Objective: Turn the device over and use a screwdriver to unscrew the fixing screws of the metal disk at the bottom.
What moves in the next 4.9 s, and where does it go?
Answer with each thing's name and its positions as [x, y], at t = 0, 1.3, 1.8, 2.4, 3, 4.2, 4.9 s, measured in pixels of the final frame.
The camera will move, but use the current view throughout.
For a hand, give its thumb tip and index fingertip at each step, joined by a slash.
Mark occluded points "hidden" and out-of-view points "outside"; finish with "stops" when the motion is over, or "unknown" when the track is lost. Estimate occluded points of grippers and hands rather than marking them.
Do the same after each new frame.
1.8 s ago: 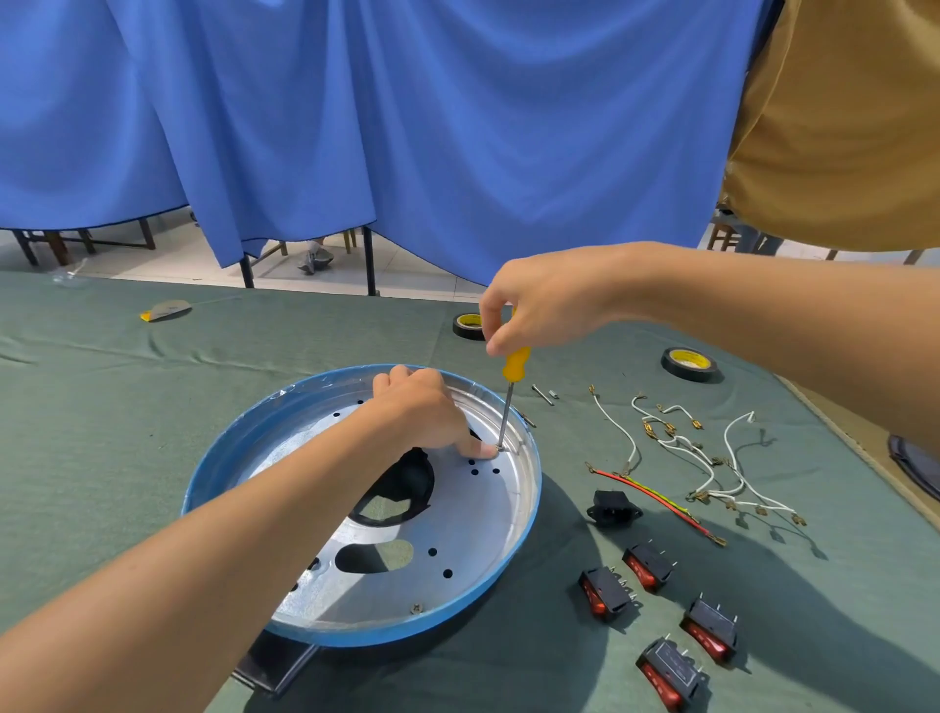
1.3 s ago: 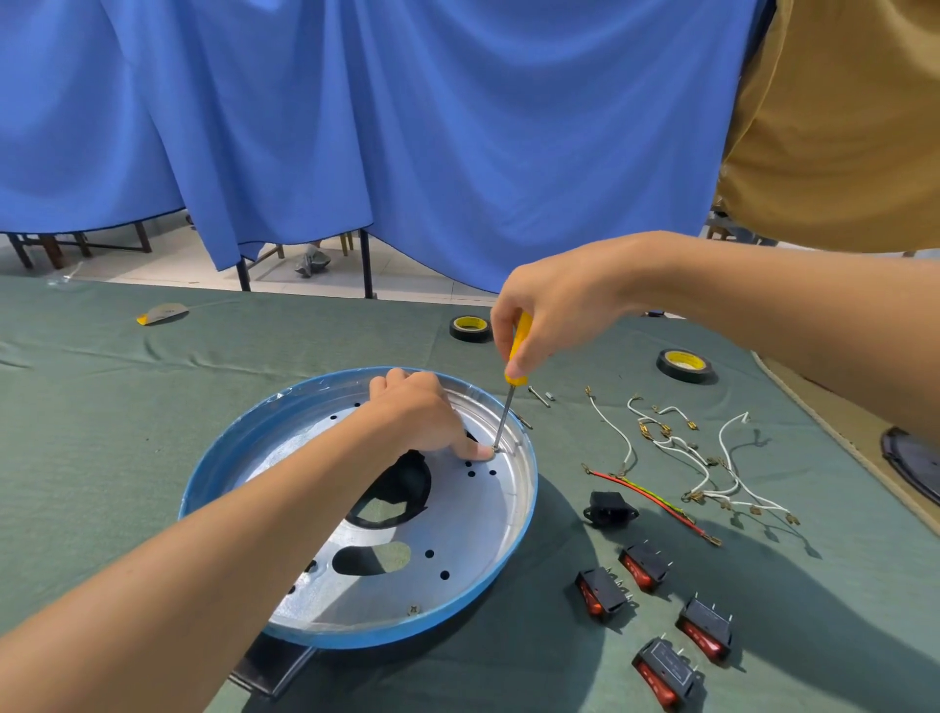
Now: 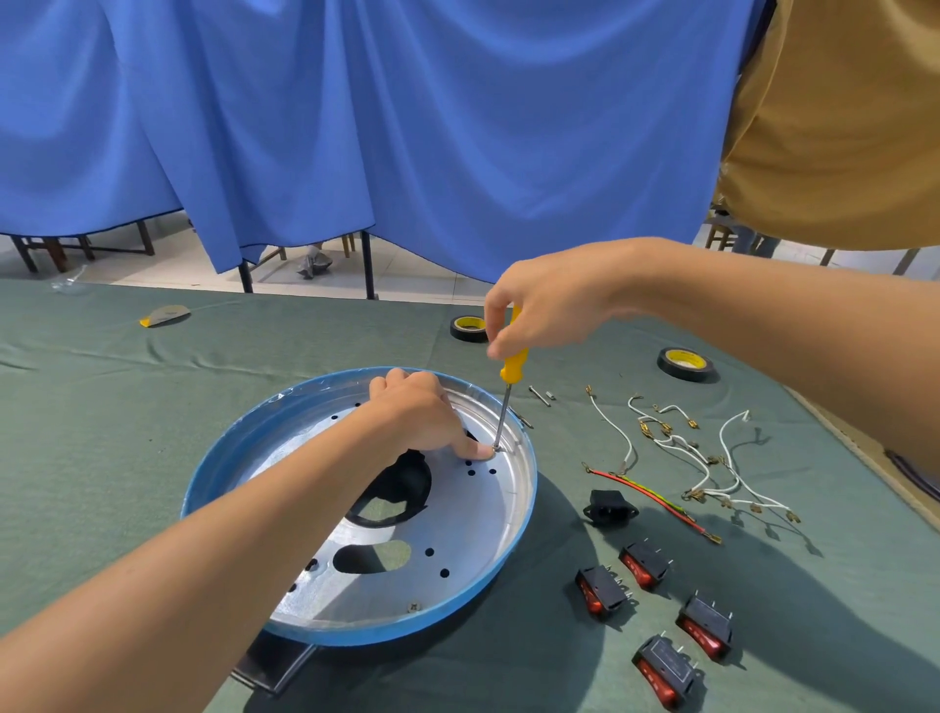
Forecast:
right hand: [480, 346]/[510, 349] [517, 389]/[515, 387] [499, 385]/[527, 378] [496, 379]/[526, 372] [490, 387]/[541, 370] [491, 382]/[497, 375] [451, 342]/[521, 352]

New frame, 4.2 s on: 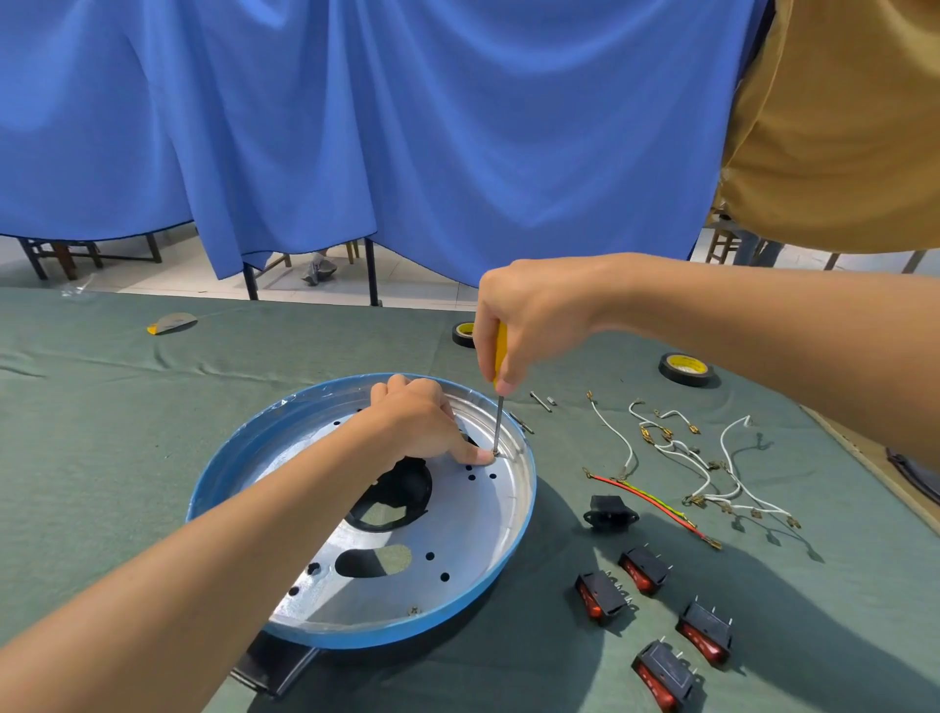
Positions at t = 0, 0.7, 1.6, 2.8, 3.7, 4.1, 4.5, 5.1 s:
yellow-handled screwdriver: [501, 379] [504, 380] [504, 380] [551, 289] [573, 393] [554, 408] [576, 387] [532, 409]
round blue appliance base with metal disk: [366, 509] [365, 508] [364, 510] [366, 514] [348, 512] [351, 512] [359, 512] [335, 508]
long metal screw: [495, 456] [497, 454] [497, 450] [528, 374] hidden hidden [564, 440] [564, 440]
left hand: [499, 448]/[452, 415] [500, 448]/[457, 419] [498, 454]/[509, 449] [502, 410]/[494, 411] [513, 387]/[478, 414] [511, 387]/[486, 400] [484, 392]/[456, 373] [442, 372]/[420, 364]
right hand: [492, 389]/[498, 381] [451, 349]/[521, 359] [481, 379]/[478, 364] [530, 255]/[561, 264] [562, 429]/[566, 423] [554, 430]/[556, 428] [512, 360]/[529, 377] [493, 412]/[501, 430]

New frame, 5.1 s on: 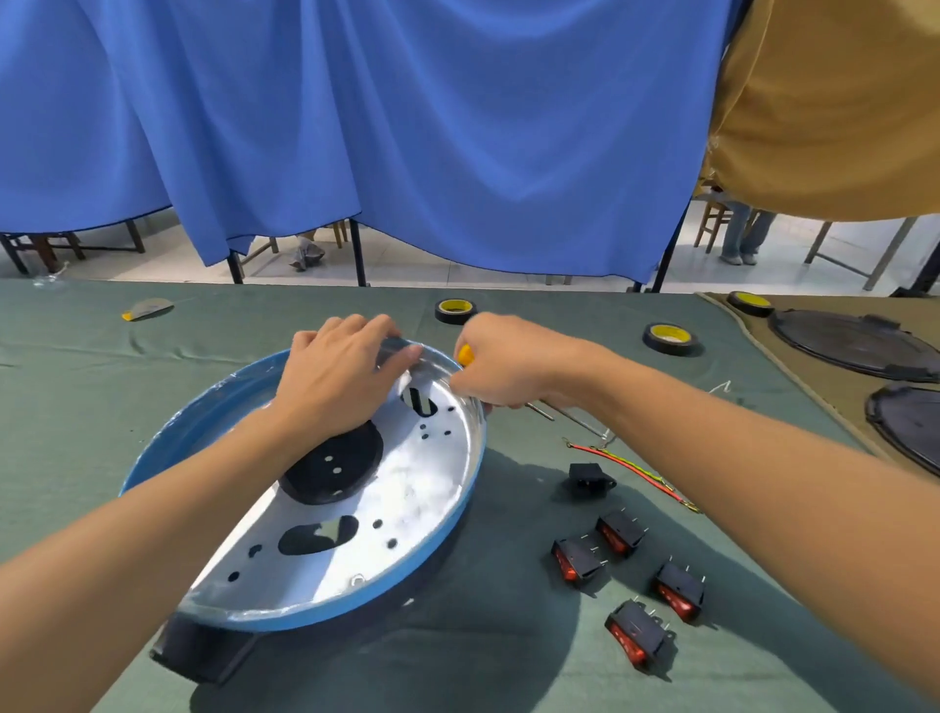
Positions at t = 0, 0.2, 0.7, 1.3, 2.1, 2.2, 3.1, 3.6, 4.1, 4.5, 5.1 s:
yellow-handled screwdriver: [507, 379] [444, 321] [439, 342] [469, 405] [463, 428] [469, 426] [535, 372] [510, 463] [538, 441] [542, 422] [519, 376]
round blue appliance base with metal disk: [311, 485] [293, 471] [282, 474] [282, 481] [284, 478] [284, 478] [285, 478] [289, 479] [325, 476] [343, 452] [343, 506]
small metal spacer: hidden hidden [458, 459] hidden hidden hidden [538, 417] hidden hidden hidden [524, 417]
left hand: [416, 346]/[395, 339] [384, 316]/[368, 316] [375, 327]/[360, 333] [388, 352]/[366, 354] [424, 391]/[414, 348] [423, 393]/[414, 348] [425, 393]/[412, 348] [385, 385]/[369, 350] [344, 371]/[317, 350] [372, 375]/[351, 337] [437, 401]/[418, 367]
right hand: [467, 384]/[475, 402] [433, 346]/[443, 364] [431, 367]/[435, 385] [445, 461]/[450, 445] [463, 467]/[468, 447] [473, 463]/[478, 451] [540, 401]/[534, 401] [449, 441]/[452, 454] [468, 445]/[475, 452] [471, 413]/[482, 422] [455, 365]/[450, 358]

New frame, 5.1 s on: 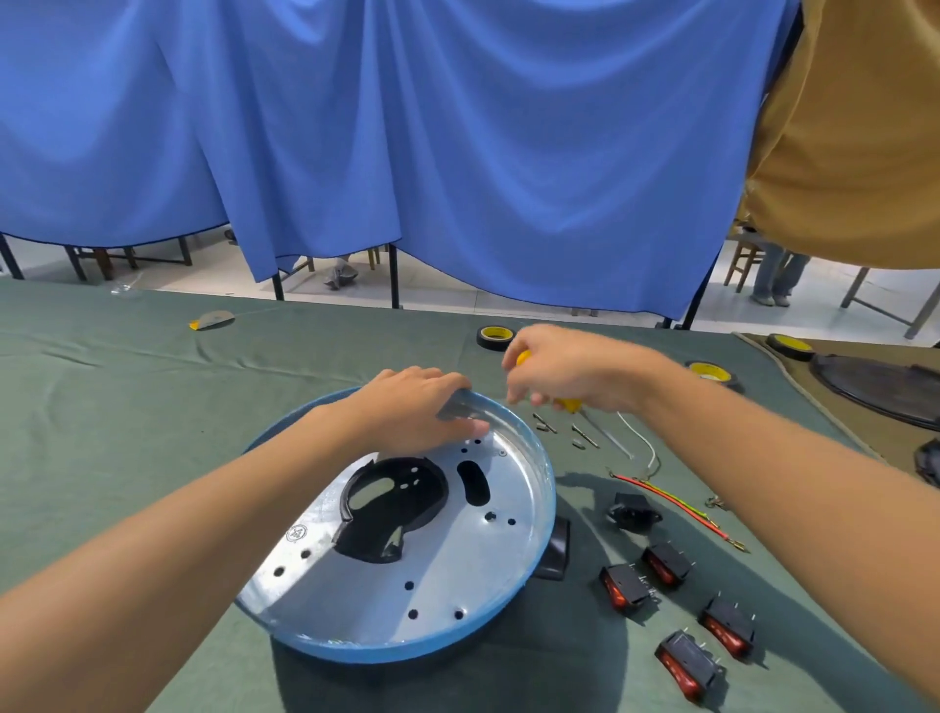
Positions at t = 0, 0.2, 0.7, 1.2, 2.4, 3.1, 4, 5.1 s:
yellow-handled screwdriver: [570, 404] [548, 339] [530, 373] [518, 379] [508, 390] [517, 388] [515, 381] [513, 400]
right hand: [510, 390]/[503, 383] [532, 295]/[522, 291] [520, 327]/[515, 327] [508, 355]/[489, 345] [487, 384]/[532, 389] [503, 363]/[528, 378] [499, 398]/[496, 410] [495, 393]/[535, 375]

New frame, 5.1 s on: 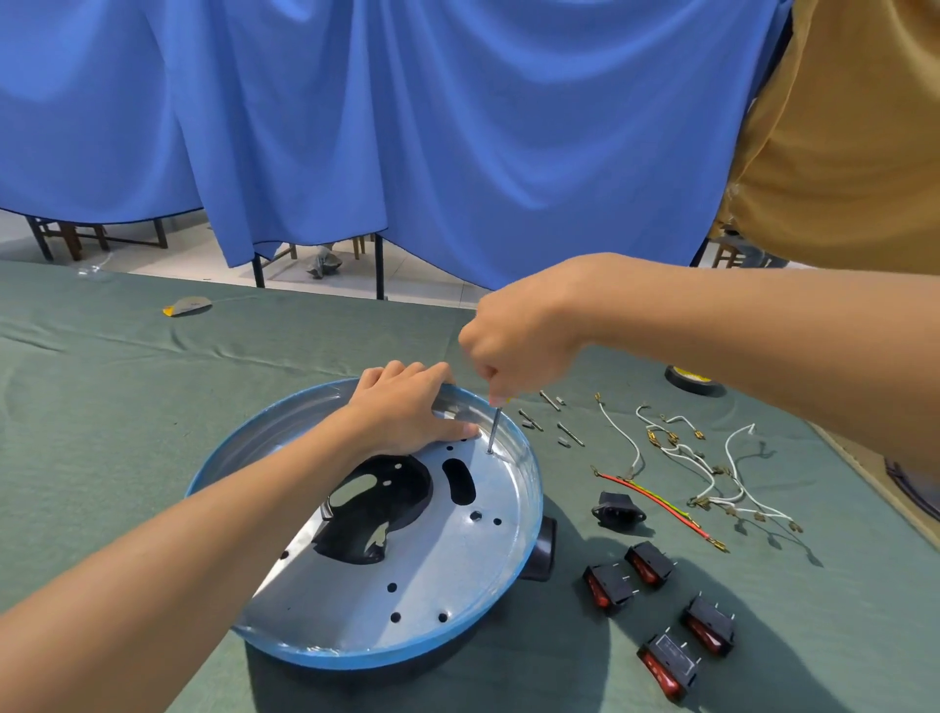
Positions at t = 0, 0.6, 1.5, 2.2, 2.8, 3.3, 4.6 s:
left hand: [480, 420]/[450, 390] [479, 417]/[462, 375] [480, 418]/[452, 390] [481, 421]/[450, 393] [477, 445]/[447, 405] [476, 448]/[446, 398] [475, 444]/[447, 384]
right hand: [483, 390]/[524, 372] [459, 367]/[514, 379] [467, 366]/[500, 373] [485, 387]/[546, 394] [499, 408]/[508, 394] [492, 393]/[519, 386] [466, 343]/[521, 353]

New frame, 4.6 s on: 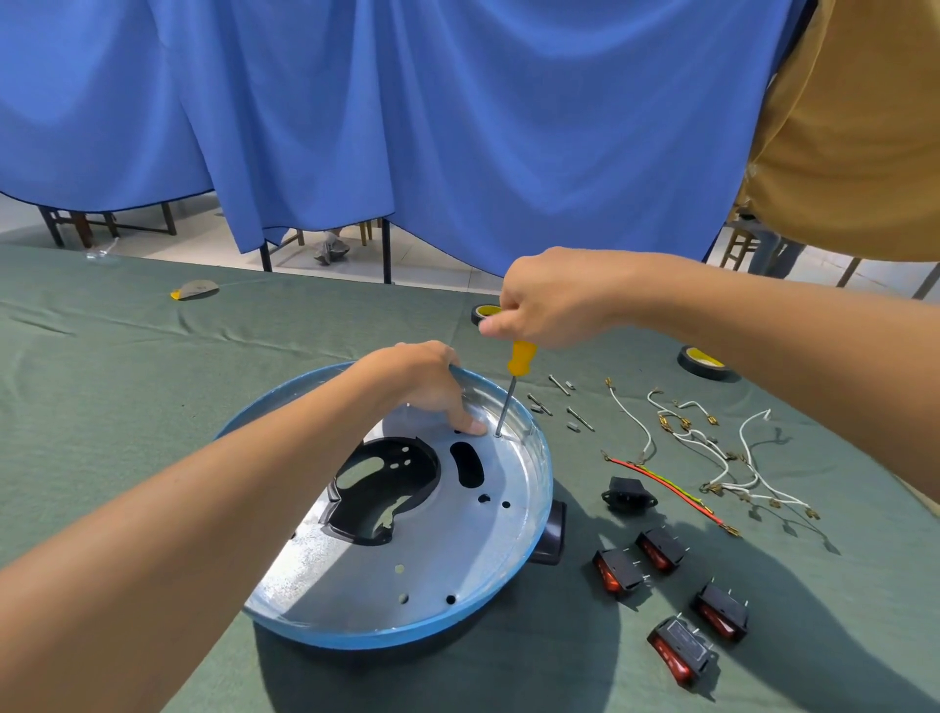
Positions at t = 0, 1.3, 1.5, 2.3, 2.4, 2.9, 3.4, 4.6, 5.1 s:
yellow-handled screwdriver: [520, 363] [520, 372] [521, 371] [514, 368] [511, 366] [521, 374] [519, 375] [516, 382] [523, 372]
right hand: [474, 323]/[530, 334] [466, 370]/[538, 359] [496, 357]/[538, 361] [492, 353]/[518, 353] [483, 367]/[510, 356] [491, 365]/[546, 375] [525, 370]/[520, 382] [467, 355]/[460, 365] [489, 345]/[557, 340]

